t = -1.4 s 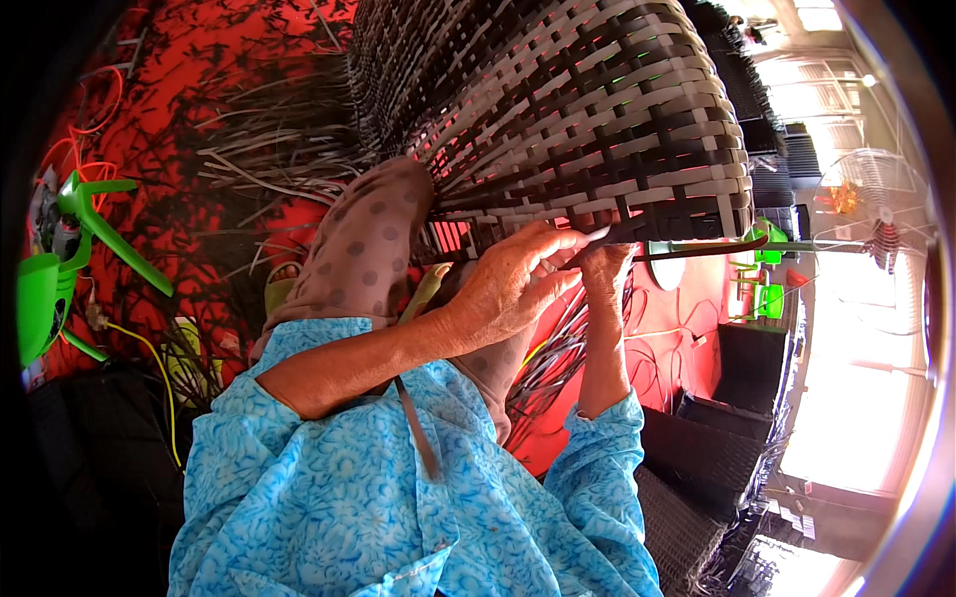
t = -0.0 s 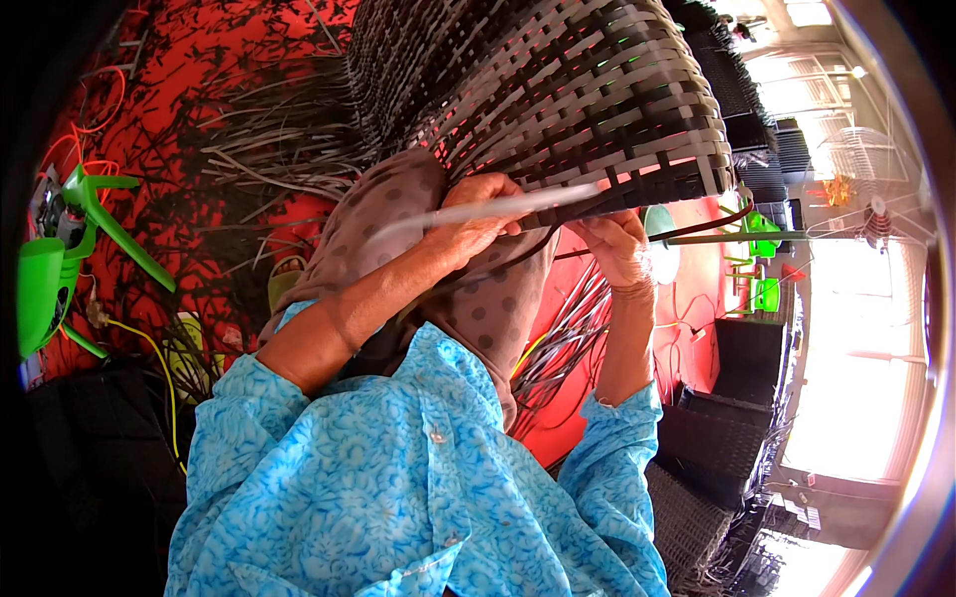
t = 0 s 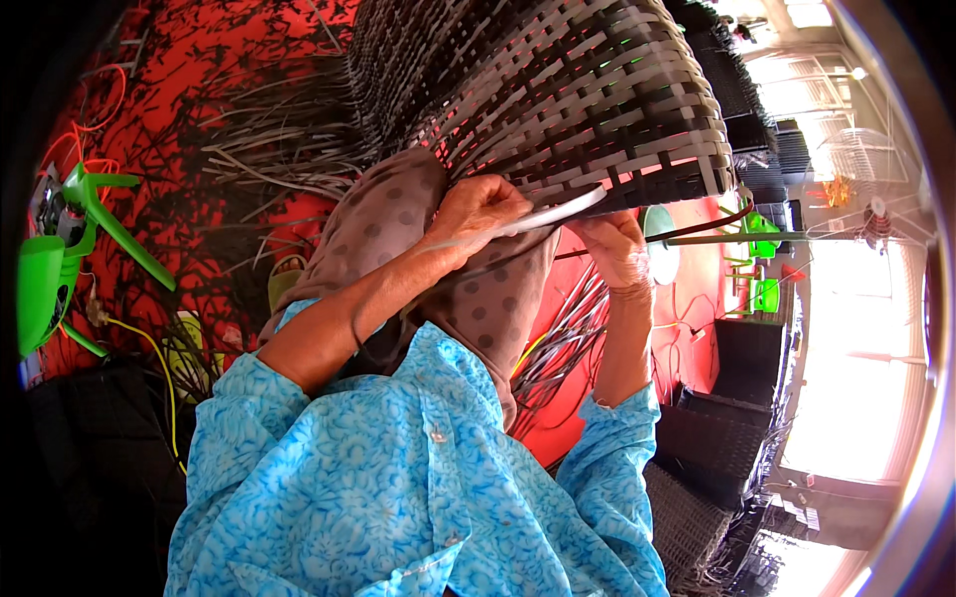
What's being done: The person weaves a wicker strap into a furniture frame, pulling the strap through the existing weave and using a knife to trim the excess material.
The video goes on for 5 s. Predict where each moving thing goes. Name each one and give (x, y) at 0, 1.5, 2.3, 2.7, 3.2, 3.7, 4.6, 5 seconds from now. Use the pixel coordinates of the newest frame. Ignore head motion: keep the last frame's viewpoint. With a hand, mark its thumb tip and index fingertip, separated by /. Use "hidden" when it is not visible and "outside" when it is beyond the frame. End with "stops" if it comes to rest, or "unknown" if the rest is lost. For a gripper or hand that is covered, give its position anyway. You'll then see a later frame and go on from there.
grey wicker strap: (433, 246) (423, 292) (342, 292) (337, 276) (344, 293) (397, 268) (430, 283) (416, 285)
left hand: (531, 201)/(523, 206) (536, 209)/(535, 199) (552, 201)/(551, 190) (550, 201)/(551, 190) (551, 206)/(554, 194) (530, 209)/(533, 195) (528, 215)/(529, 203) (523, 219)/(525, 207)
right hand: (590, 221)/(580, 195) (606, 251)/(588, 248) (571, 222)/(565, 216) (578, 210)/(569, 207) (575, 204)/(564, 197) (551, 206)/(547, 208) (550, 231)/(544, 205) (554, 232)/(550, 199)

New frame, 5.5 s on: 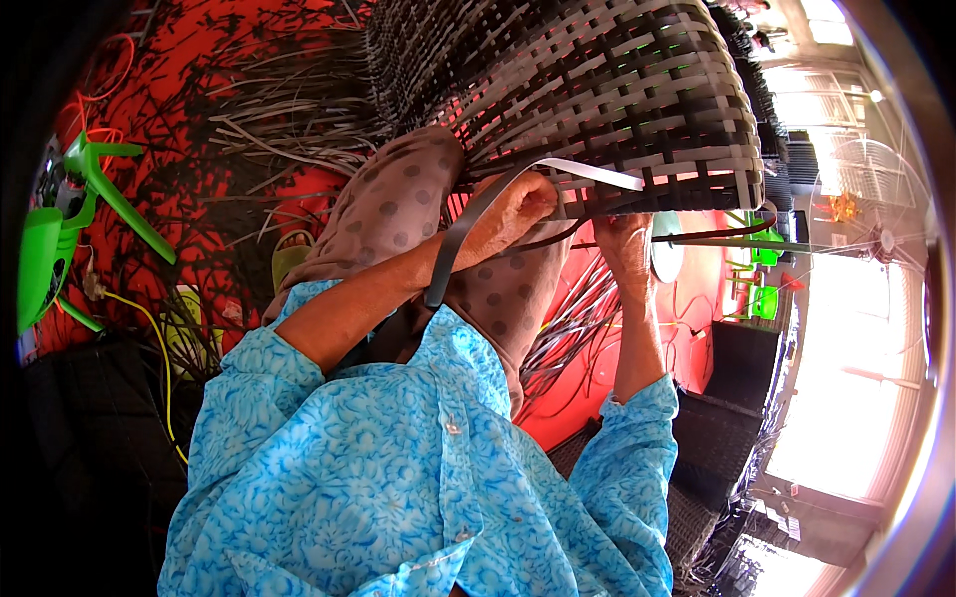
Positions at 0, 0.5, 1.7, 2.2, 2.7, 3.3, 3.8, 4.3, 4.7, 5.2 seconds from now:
woven wicker furniture panel: (560, 97) (561, 98) (561, 110) (561, 106) (562, 107) (562, 109) (564, 112) (567, 118) (560, 113) (558, 100)
grey wicker strap: (441, 276) (445, 275) (516, 293) (515, 287) (499, 292) (522, 288) (521, 296) (499, 299) (422, 177) (435, 187)
left hand: (548, 211)/(550, 199) (547, 206)/(549, 190) (518, 213)/(517, 196) (528, 186)/(533, 177) (534, 204)/(531, 190) (521, 207)/(525, 194) (526, 207)/(531, 195) (527, 215)/(524, 205) (291, 170)/(279, 164) (277, 164)/(281, 132)
right hand: (591, 197)/(592, 188) (601, 196)/(594, 191) (572, 208)/(567, 192) (566, 206)/(556, 191) (561, 195)/(557, 184) (554, 209)/(548, 199) (553, 228)/(545, 210) (539, 229)/(541, 202) (542, 219)/(543, 202) (540, 212)/(546, 194)

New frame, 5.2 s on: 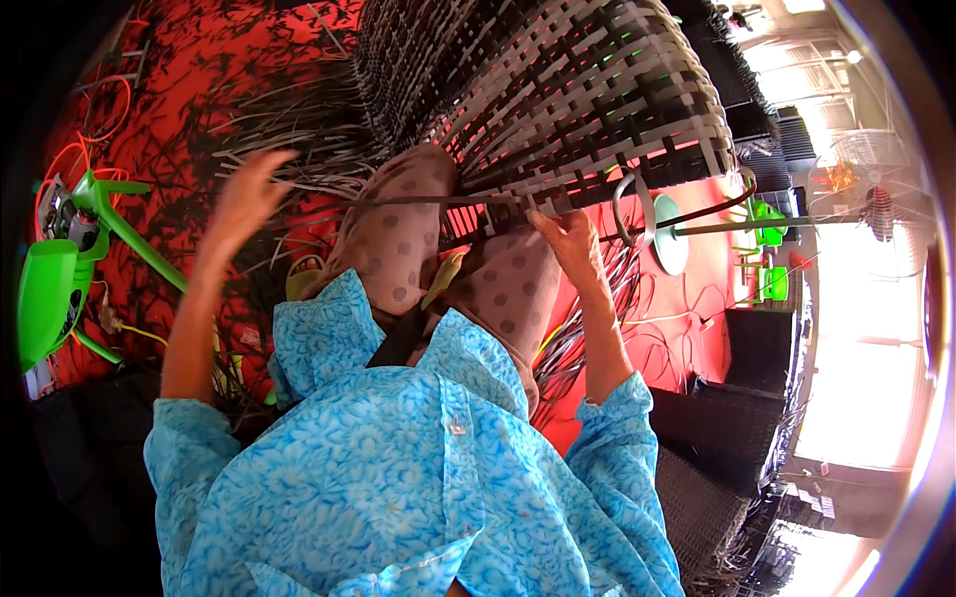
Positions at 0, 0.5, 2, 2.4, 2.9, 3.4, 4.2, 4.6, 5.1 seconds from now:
woven wicker furniture panel: (538, 104) (539, 105) (542, 86) (540, 85) (539, 96) (540, 104) (541, 112) (540, 114) (543, 93)
grey wicker strap: (433, 200) (484, 195) (480, 177) (480, 177) (459, 172) (438, 177) (415, 194) (446, 186) (416, 206)
left hand: (283, 190)/(285, 160) (444, 194)/(433, 198) (586, 180)/(587, 171) (586, 178)/(591, 171) (549, 198)/(551, 183) (549, 201)/(550, 192) (501, 224)/(484, 223) (502, 193)/(487, 192) (505, 203)/(494, 210)
right hand: (534, 213)/(538, 195) (548, 204)/(559, 186) (622, 178)/(624, 168) (619, 179)/(627, 168) (585, 185)/(600, 168) (584, 177)/(595, 168) (572, 188)/(584, 172) (569, 191)/(580, 177) (625, 181)/(661, 170)

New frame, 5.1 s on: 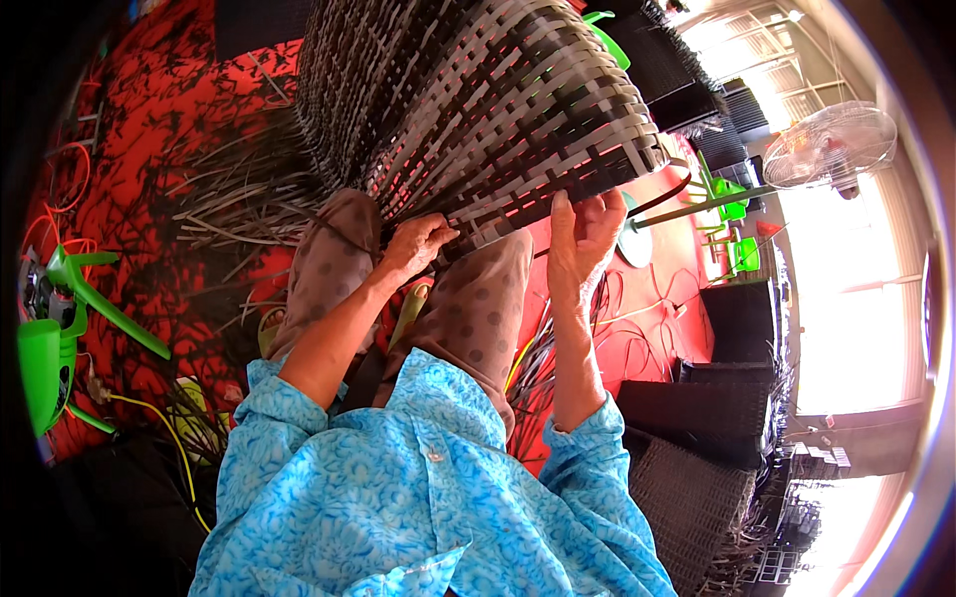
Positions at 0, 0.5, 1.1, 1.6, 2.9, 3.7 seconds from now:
woven wicker furniture panel: (471, 119) (470, 104) (473, 100) (482, 129) (507, 112) (546, 70)
left hand: (452, 232)/(442, 241) (456, 234)/(443, 239) (452, 235)/(443, 243) (445, 243)/(438, 248) (367, 304)/(362, 298) (551, 231)/(557, 162)
right hand: (558, 196)/(594, 177) (581, 183)/(604, 166) (607, 167)/(618, 154) (596, 176)/(620, 161) (579, 176)/(608, 161) (549, 230)/(536, 177)

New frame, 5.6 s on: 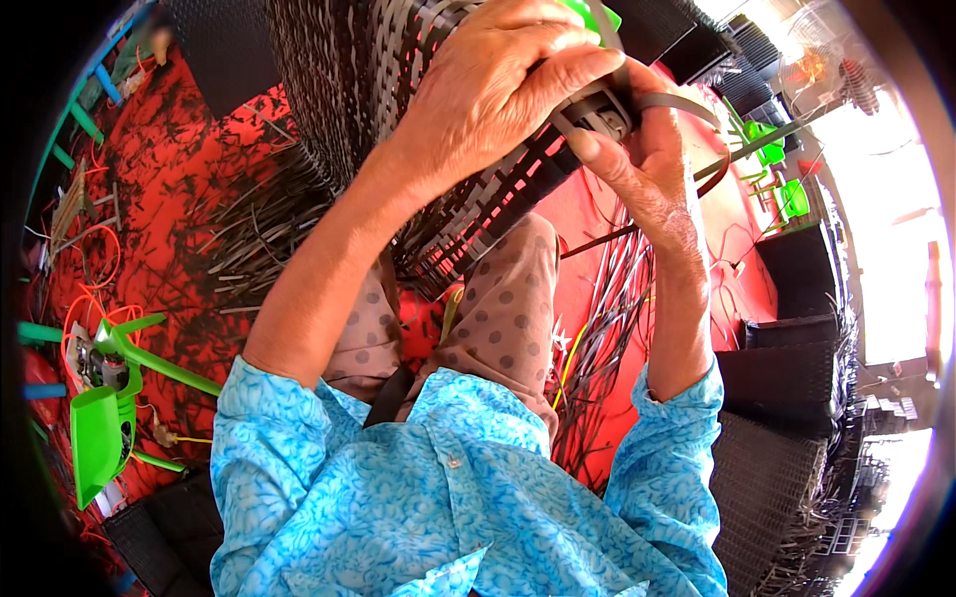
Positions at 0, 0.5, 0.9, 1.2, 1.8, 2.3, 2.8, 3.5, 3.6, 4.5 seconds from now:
woven wicker furniture panel: (396, 127) (452, 120) (471, 56) (455, 46) outside outside (575, 91) (502, 115) (502, 117) (492, 124)
grey wicker strap: (680, 104) (719, 154) (663, 262) (656, 301) (602, 82) (633, 55) (580, 2) (489, 5) (492, 3) (478, 18)
grey wicker strap: hidden hidden (665, 292) (658, 320) (622, 141) (622, 141) (518, 284) (446, 341) (449, 338) (524, 378)
left hand: (609, 72)/(600, 46) (704, 164)/(720, 131) (519, 316)/(538, 299) (511, 391)/(568, 321) (594, 93)/(570, 67) (604, 97)/(591, 92) (590, 46)/(518, 80) (504, 32)/(421, 114) (498, 25)/(427, 115) (489, 27)/(416, 120)
right hand: (569, 142)/(602, 60) (562, 140)/(586, 78) (556, 139)/(599, 59) (522, 174)/(590, 65) (540, 212)/(559, 83) (618, 201)/(632, 129) (557, 374)/(570, 341) (512, 395)/(503, 376) (517, 391)/(509, 371) (528, 418)/(528, 369)

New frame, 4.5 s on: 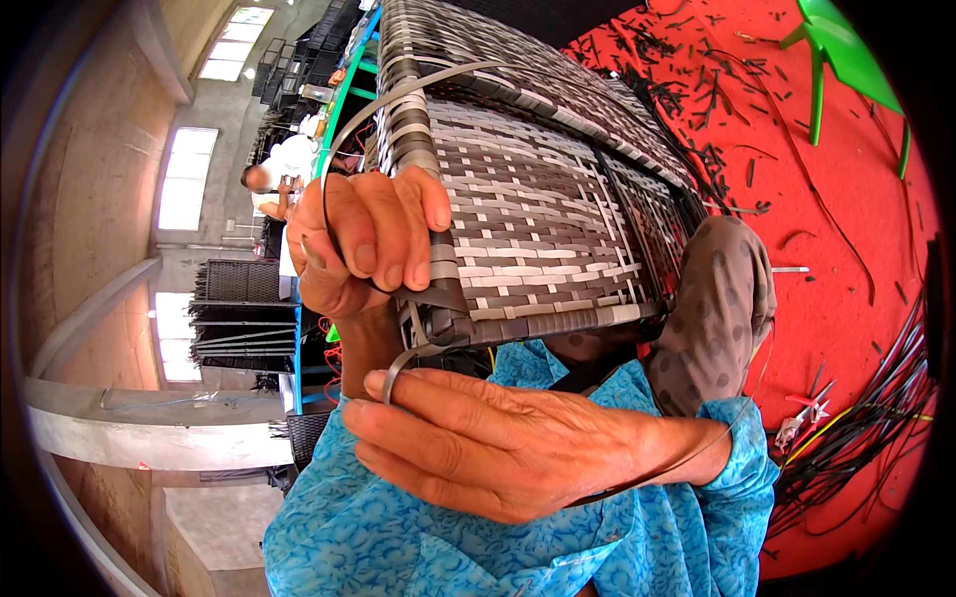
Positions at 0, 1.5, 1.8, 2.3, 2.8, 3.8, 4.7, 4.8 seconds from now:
woven wicker furniture panel: (523, 187) (498, 182) (492, 168) (458, 170) (463, 191) (351, 167) (450, 171) (456, 150)
grey wicker strap: (448, 72) (449, 135) (414, 87) (425, 74) (429, 82) (464, 122) (451, 185) (457, 173)
grey wicker strap: (448, 436) (519, 439) (519, 439) (519, 439) (519, 439) (513, 167) (538, 219) (526, 207)
left hand: (285, 258)/(348, 265) (261, 280)/(351, 308) (269, 267)/(378, 227) (347, 246)/(408, 156) (370, 239)/(413, 134) (430, 371)/(385, 253) (336, 275)/(323, 218) (333, 281)/(316, 219)
right hand: (447, 459)/(386, 423) (489, 354)/(475, 312) (501, 340)/(484, 302) (504, 339)/(489, 291) (507, 344)/(494, 293) (407, 337)/(399, 274) (456, 307)/(448, 294) (446, 294)/(440, 279)

